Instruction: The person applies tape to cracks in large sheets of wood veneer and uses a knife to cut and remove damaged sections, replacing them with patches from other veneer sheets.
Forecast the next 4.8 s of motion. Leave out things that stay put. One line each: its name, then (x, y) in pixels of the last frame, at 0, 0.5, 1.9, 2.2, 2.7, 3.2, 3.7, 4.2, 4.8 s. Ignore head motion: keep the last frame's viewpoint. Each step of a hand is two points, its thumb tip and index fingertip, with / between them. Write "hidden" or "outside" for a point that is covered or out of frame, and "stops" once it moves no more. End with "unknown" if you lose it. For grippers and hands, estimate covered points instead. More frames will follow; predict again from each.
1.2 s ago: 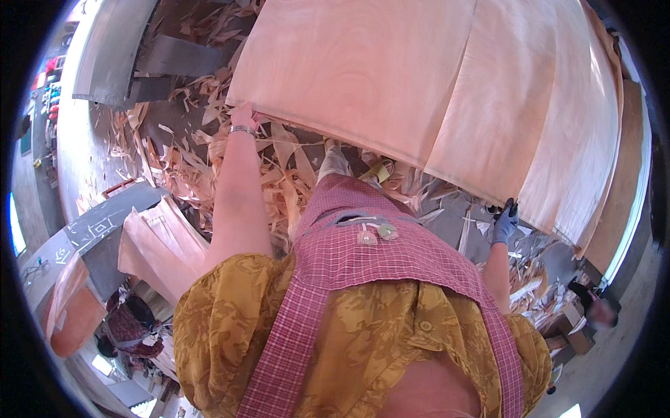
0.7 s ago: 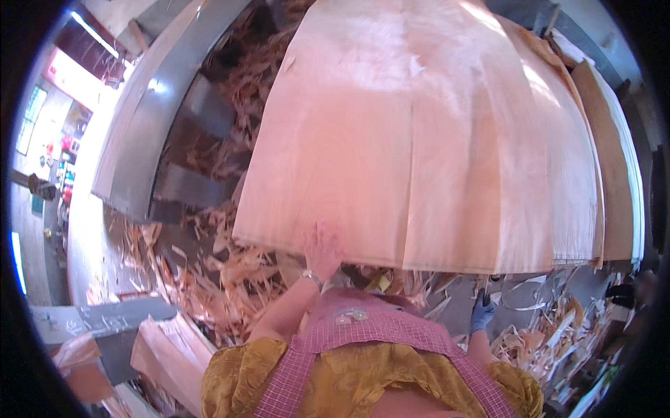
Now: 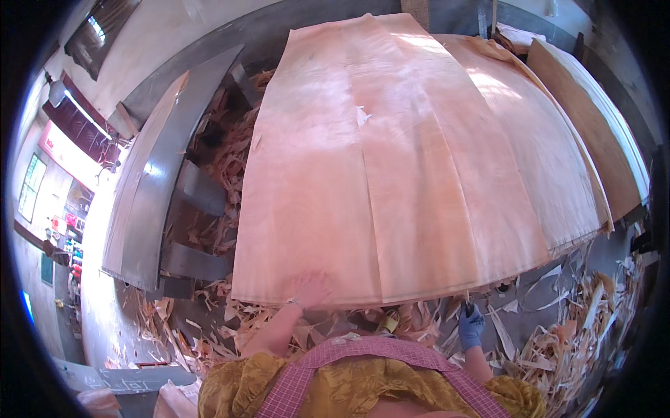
large pale veneer sheet: (366, 152) (375, 148) (399, 157) (378, 155) stops
long bamboo stick: (467, 297) hidden (516, 179) (458, 187) (438, 187) (483, 204) (488, 208) (318, 211) (221, 215)
small black knife: (468, 309) (463, 294) (524, 328) (471, 345) (453, 372) (473, 366) (469, 372) (406, 341) (292, 316)
torn veneer scrap: hidden (449, 78) (449, 78) (449, 78) (427, 77) (468, 89) (482, 98) (259, 67) hidden
left hand: (331, 291)/(322, 273) (330, 292)/(324, 273) (322, 288)/(316, 274) (310, 284)/(308, 271) (314, 278)/(315, 265) (351, 290)/(348, 267) (457, 321)/(450, 320) (367, 293)/(370, 295) (222, 356)/(226, 356)
right hand: (465, 306)/(468, 311) (461, 291)/(464, 296) (524, 323)/(525, 328) (469, 341)/(469, 345) (450, 367)/(452, 373) (473, 363)/(472, 368) (467, 369)/(467, 372) (401, 343)/(403, 339) (284, 310)/(290, 323)

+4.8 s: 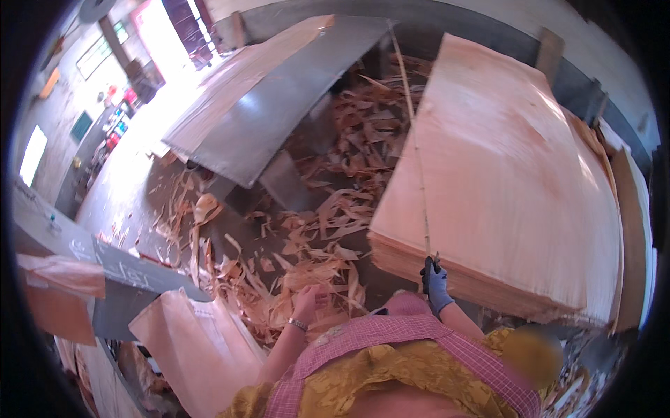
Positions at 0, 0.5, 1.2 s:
long bamboo stick: (417, 146) (279, 103) (186, 120)
small black knife: (432, 266) (301, 171) (200, 147)
left hand: (318, 286)/(322, 288) (233, 230)/(238, 232) (172, 163)/(173, 172)
right hand: (428, 258)/(425, 273) (297, 160)/(294, 172) (196, 148)/(209, 144)

